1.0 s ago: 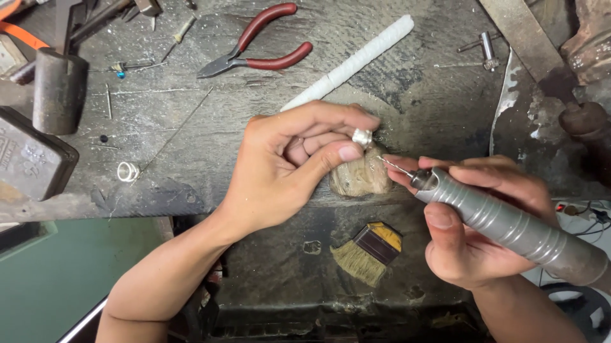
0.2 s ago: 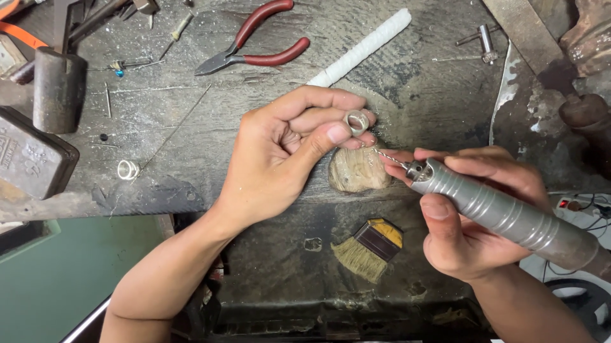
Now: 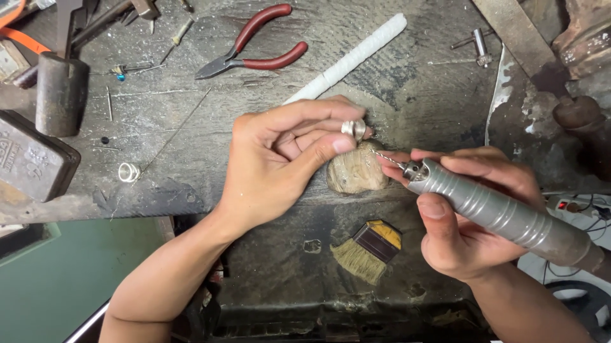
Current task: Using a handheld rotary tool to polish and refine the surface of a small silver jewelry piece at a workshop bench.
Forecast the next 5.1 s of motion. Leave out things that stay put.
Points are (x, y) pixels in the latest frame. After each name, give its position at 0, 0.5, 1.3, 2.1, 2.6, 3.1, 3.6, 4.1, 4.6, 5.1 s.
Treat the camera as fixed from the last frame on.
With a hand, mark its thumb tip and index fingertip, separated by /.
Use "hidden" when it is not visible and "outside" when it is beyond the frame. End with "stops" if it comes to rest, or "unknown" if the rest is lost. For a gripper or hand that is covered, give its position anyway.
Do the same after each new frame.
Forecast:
small silver ring: (353, 129) (357, 139) (354, 143) (352, 140) (346, 145) (348, 143) (361, 147) (365, 146) stops
metal rotary tool handpiece: (495, 210) (506, 158) (483, 104) (481, 106) (505, 131) (527, 133) (522, 176) (502, 192) (515, 187) (505, 194)
left hand: (351, 145)/(356, 113) (361, 158)/(355, 106) (362, 162)/(350, 113) (362, 161)/(351, 103) (362, 160)/(345, 109) (363, 160)/(351, 109) (363, 164)/(350, 156) (361, 156)/(348, 160) (360, 161)/(365, 150) (358, 160)/(360, 156)
right hand: (423, 193)/(458, 159) (432, 146)/(462, 105) (419, 97)/(436, 59) (414, 99)/(434, 58) (451, 121)/(457, 89) (486, 128)/(495, 100) (477, 170)/(489, 144) (447, 181)/(478, 151) (460, 175)/(481, 146) (442, 179)/(474, 157)

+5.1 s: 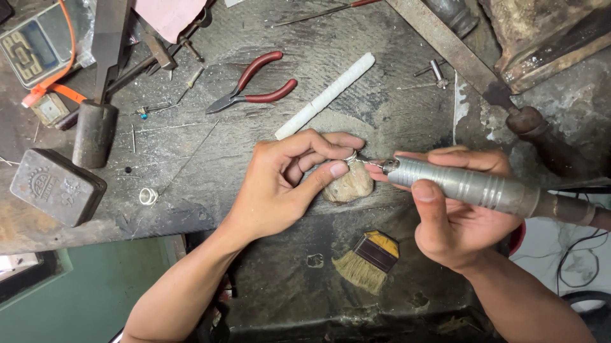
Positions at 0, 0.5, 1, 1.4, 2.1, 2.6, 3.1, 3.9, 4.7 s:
left hand: (343, 167)/(345, 164) (348, 166)/(330, 169) (347, 163)/(325, 169) (347, 160)/(321, 168) (347, 161)/(316, 170) (343, 163)/(324, 173) (347, 161)/(315, 170) stops
right hand: (413, 178)/(438, 159) (417, 184)/(444, 163) (417, 177)/(445, 158) (413, 177)/(442, 158) (418, 182)/(446, 161) (402, 176)/(428, 155) (404, 178)/(433, 155) (405, 181)/(437, 159) (394, 176)/(425, 156)

